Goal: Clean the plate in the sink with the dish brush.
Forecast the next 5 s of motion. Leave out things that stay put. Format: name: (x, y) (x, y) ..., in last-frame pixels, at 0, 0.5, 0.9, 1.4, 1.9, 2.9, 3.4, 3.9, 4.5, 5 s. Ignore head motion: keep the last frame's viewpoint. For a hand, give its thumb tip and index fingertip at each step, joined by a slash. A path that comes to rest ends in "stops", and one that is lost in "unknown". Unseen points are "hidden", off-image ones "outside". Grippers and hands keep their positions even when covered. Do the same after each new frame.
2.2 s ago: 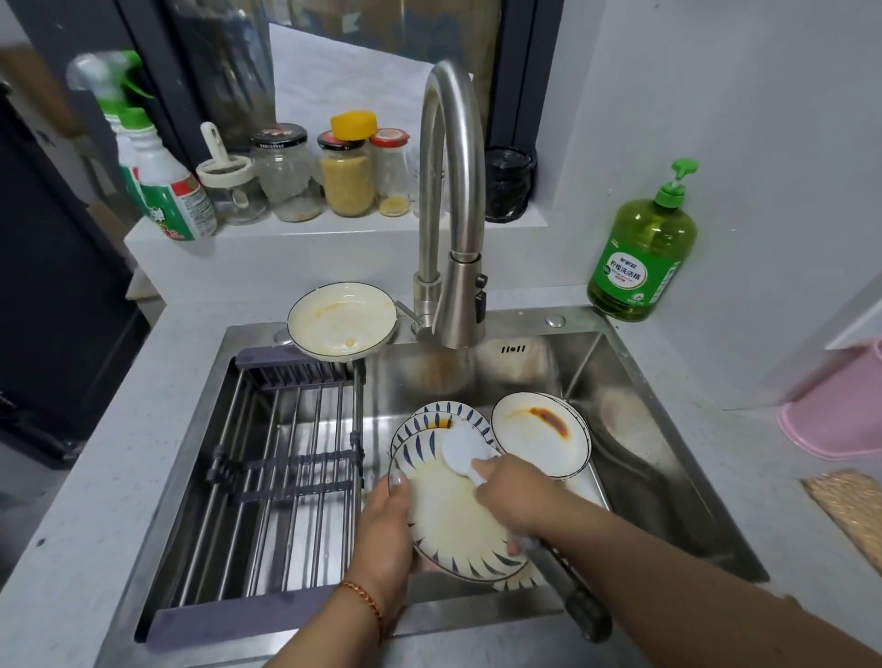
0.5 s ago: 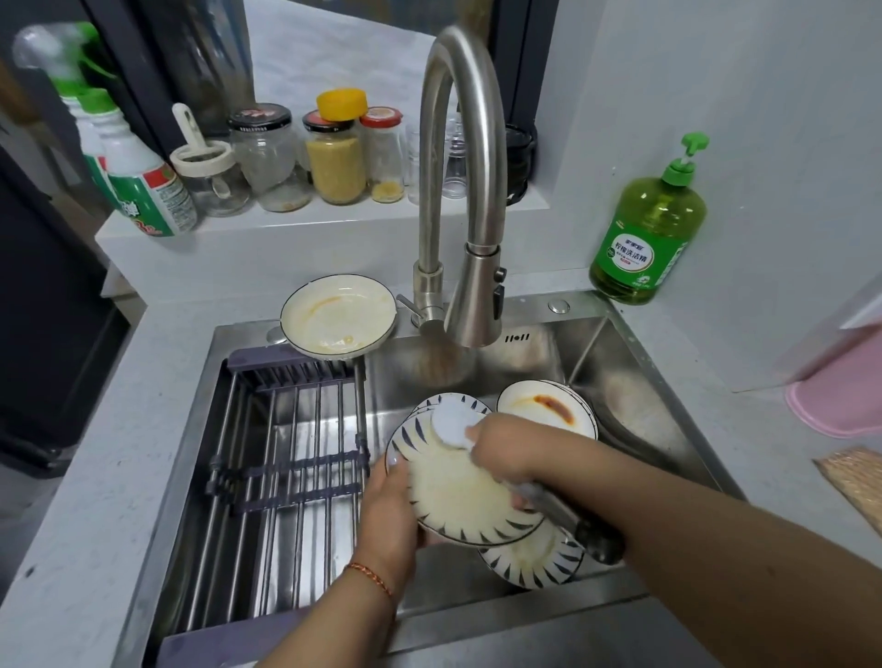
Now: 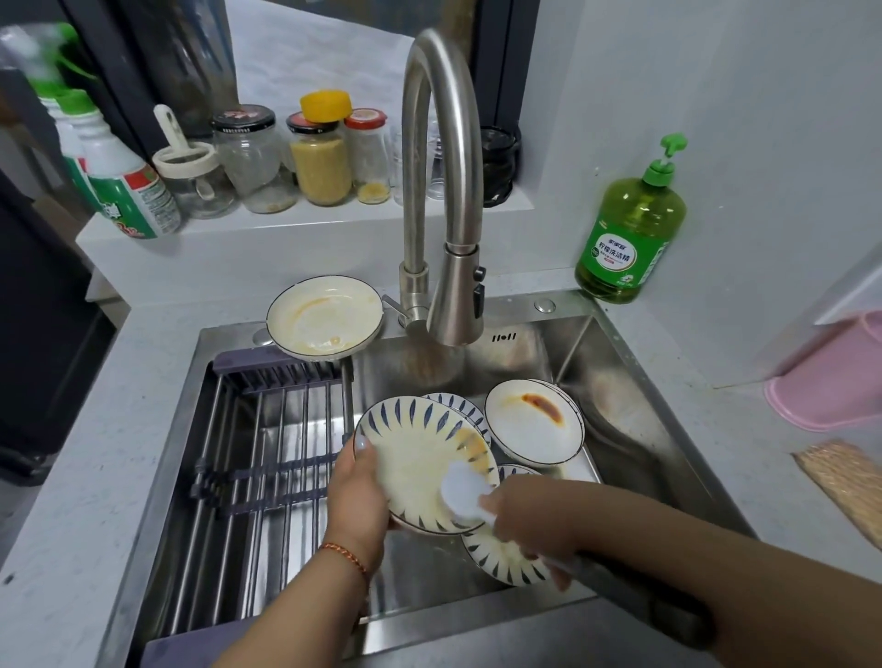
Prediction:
dish brush with white head and dark handle: (551, 554) (513, 519) (562, 532) (579, 523) (584, 520) (586, 508) (540, 524) (591, 573) (560, 509) (562, 502)
white plate with blue petal rim: (426, 464) (456, 481) (442, 474) (455, 471) (461, 472) (460, 477) (475, 488) (452, 475) (464, 467) (483, 462)
left hand: (367, 437)/(391, 431) (392, 443)/(423, 448) (376, 440)/(405, 438) (397, 449)/(413, 436) (395, 443)/(414, 432) (407, 461)/(417, 436) (420, 461)/(437, 454) (396, 451)/(412, 430) (413, 459)/(434, 453) (483, 521)/(464, 458)
right hand: (500, 539)/(497, 530) (459, 483)/(441, 466) (503, 502)/(502, 510) (507, 465)/(525, 488) (515, 468)/(525, 478) (542, 488)/(527, 473) (470, 464)/(479, 488) (493, 513)/(521, 554) (525, 471)/(528, 464) (539, 467)/(531, 461)

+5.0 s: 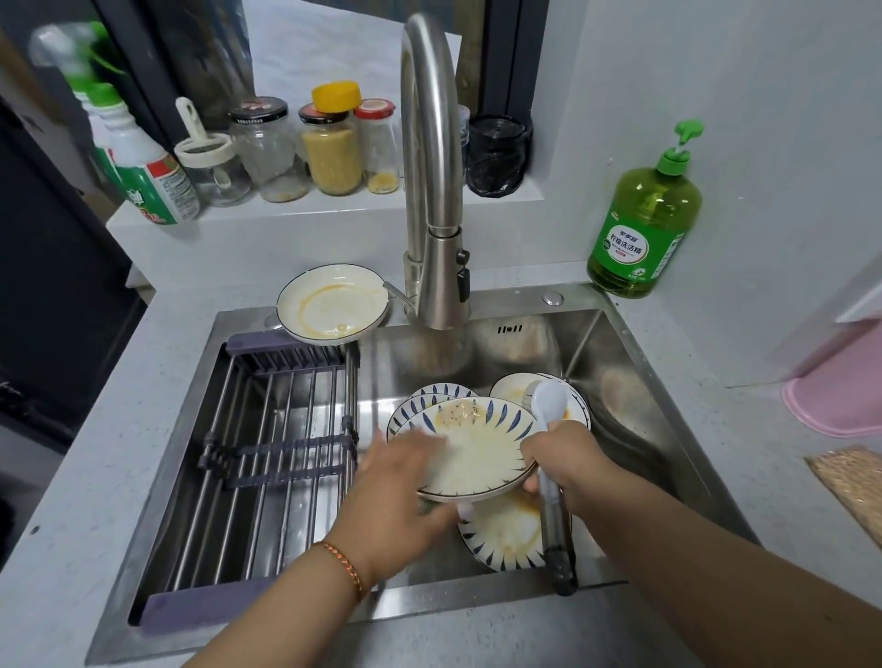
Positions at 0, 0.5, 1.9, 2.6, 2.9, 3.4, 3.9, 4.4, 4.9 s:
dish brush with white head and dark handle: (551, 492) (561, 499) (567, 496) (575, 486) (578, 501) (558, 510) (564, 520) (553, 509) (585, 501)
white plate with blue petal rim: (471, 448) (447, 444) (425, 442) (446, 464) (422, 448) (416, 443) (418, 431) (440, 463) (431, 463)
left hand: (464, 502)/(452, 442) (438, 461)/(428, 426) (425, 448)/(405, 417) (443, 462)/(424, 419) (431, 457)/(417, 422) (420, 454)/(414, 418) (417, 439)/(398, 407) (435, 467)/(416, 430) (432, 467)/(417, 430)
right hand: (529, 456)/(522, 450) (506, 422)/(494, 395) (509, 430)/(502, 425) (496, 463)/(511, 373) (521, 433)/(507, 388) (499, 442)/(475, 389) (504, 446)/(497, 410) (483, 454)/(511, 395) (531, 438)/(517, 396)

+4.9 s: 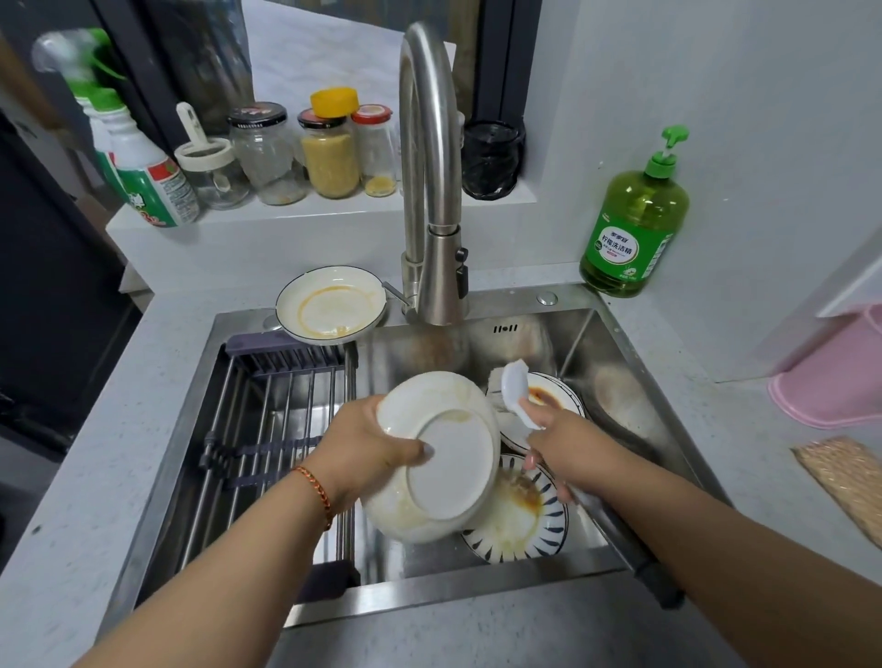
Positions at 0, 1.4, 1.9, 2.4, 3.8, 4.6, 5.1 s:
dish brush with white head and dark handle: (582, 492) (565, 530) (534, 523) (548, 550) (575, 483) (550, 547) (531, 528)
white plate with blue petal rim: (431, 456) (411, 451) (421, 459) (406, 444) (458, 430) (432, 455) (446, 461)
left hand: (433, 459)/(417, 424) (403, 440)/(386, 418) (420, 448)/(401, 422) (404, 434)/(382, 408) (395, 426)/(424, 426) (364, 419)/(395, 415) (383, 419)/(415, 426)
right hand: (528, 431)/(513, 391) (514, 459)/(490, 419) (490, 463)/(458, 407) (489, 477)/(462, 428) (521, 400)/(517, 439) (484, 497)/(467, 489) (456, 483)/(433, 466)

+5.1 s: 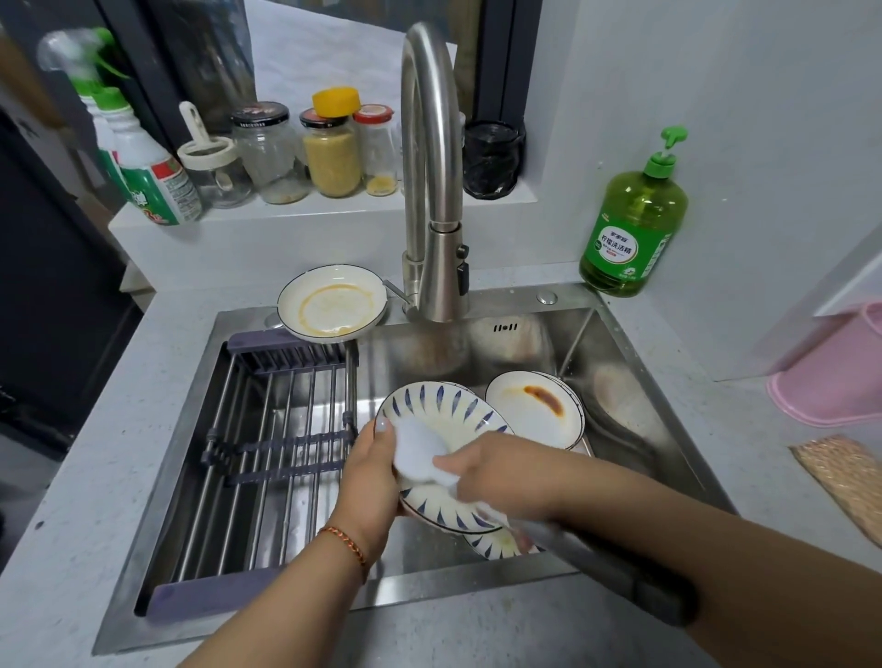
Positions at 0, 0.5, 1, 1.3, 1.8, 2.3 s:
dish brush with white head and dark handle: (531, 523) (522, 484) (562, 518) (568, 480) (540, 456) (520, 469)
white plate with blue petal rim: (446, 457) (455, 460) (409, 428) (330, 361) (323, 301) (334, 298)
left hand: (384, 415)/(415, 423) (391, 412)/(420, 411) (345, 398)/(367, 388) (266, 363)/(279, 350) (286, 314)/(278, 322) (301, 311)/(276, 336)
right hand: (456, 479)/(434, 462) (475, 443)/(461, 431) (501, 461)/(480, 435) (535, 435)/(517, 411) (518, 432)/(503, 422) (503, 441)/(492, 415)

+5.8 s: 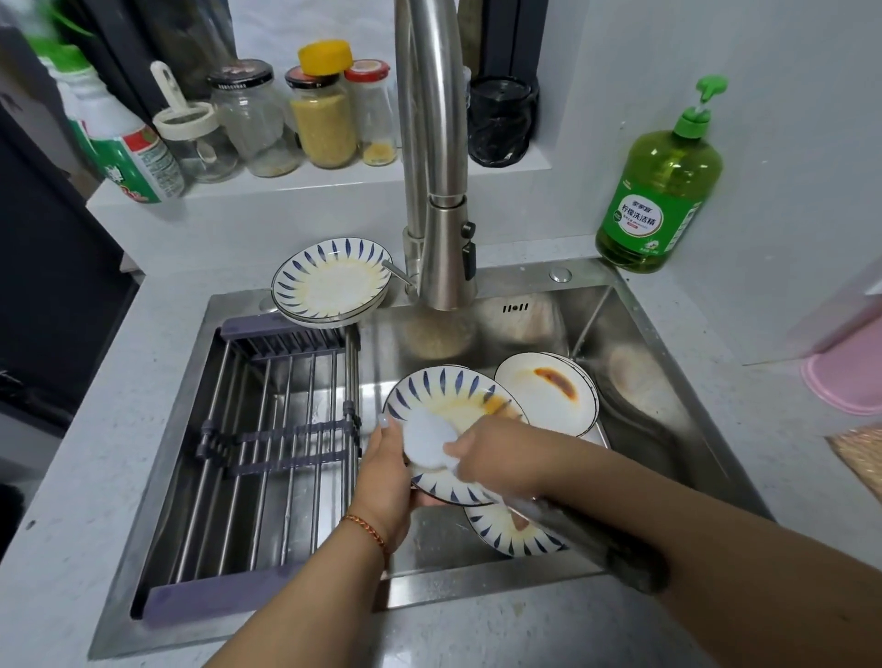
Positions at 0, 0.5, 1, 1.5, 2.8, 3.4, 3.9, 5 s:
dish brush with white head and dark handle: (524, 503) (529, 490) (565, 490) (516, 487) (519, 465) (569, 504) (572, 477) (556, 478)
white plate with blue petal rim: (455, 434) (464, 468) (468, 473) (465, 466) (469, 444) (446, 441) (464, 444) (478, 443)
left hand: (387, 411)/(419, 411) (407, 437)/(434, 440) (403, 439)/(431, 440) (409, 431)/(437, 435) (418, 405)/(440, 412) (391, 409)/(420, 410) (406, 416)/(427, 412) (467, 469)/(464, 437)
right hand: (462, 456)/(446, 452) (491, 449)/(487, 445) (512, 474)/(512, 476) (479, 442)/(474, 439) (470, 423)/(464, 422) (501, 487)/(498, 497) (521, 422)/(530, 394) (515, 399)/(512, 435)

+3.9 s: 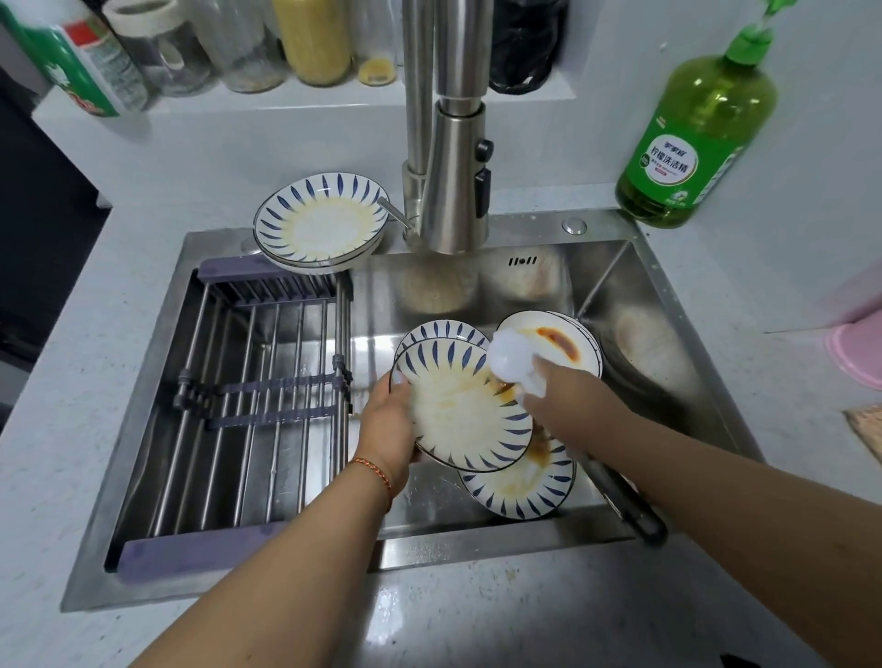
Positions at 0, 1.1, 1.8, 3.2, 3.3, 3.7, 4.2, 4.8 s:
dish brush with white head and dark handle: (575, 443) (560, 445) (585, 451) (555, 458) (569, 453) (586, 419) (581, 456) (571, 452)
white plate with blue petal rim: (462, 405) (477, 405) (446, 417) (447, 379) (454, 386) (461, 415) (449, 398) (450, 406)
left hand: (401, 374)/(423, 371) (464, 432)/(462, 398) (456, 423)/(444, 394) (438, 389)/(413, 360) (443, 396)/(419, 360) (458, 408)/(454, 372) (461, 396)/(450, 363) (464, 404)/(448, 370)
right hand: (524, 385)/(535, 355) (520, 360)/(514, 398) (522, 385)/(507, 382) (499, 389)/(503, 391) (503, 394)/(510, 379) (514, 406)/(527, 326) (512, 379)/(493, 345) (489, 383)/(470, 339)

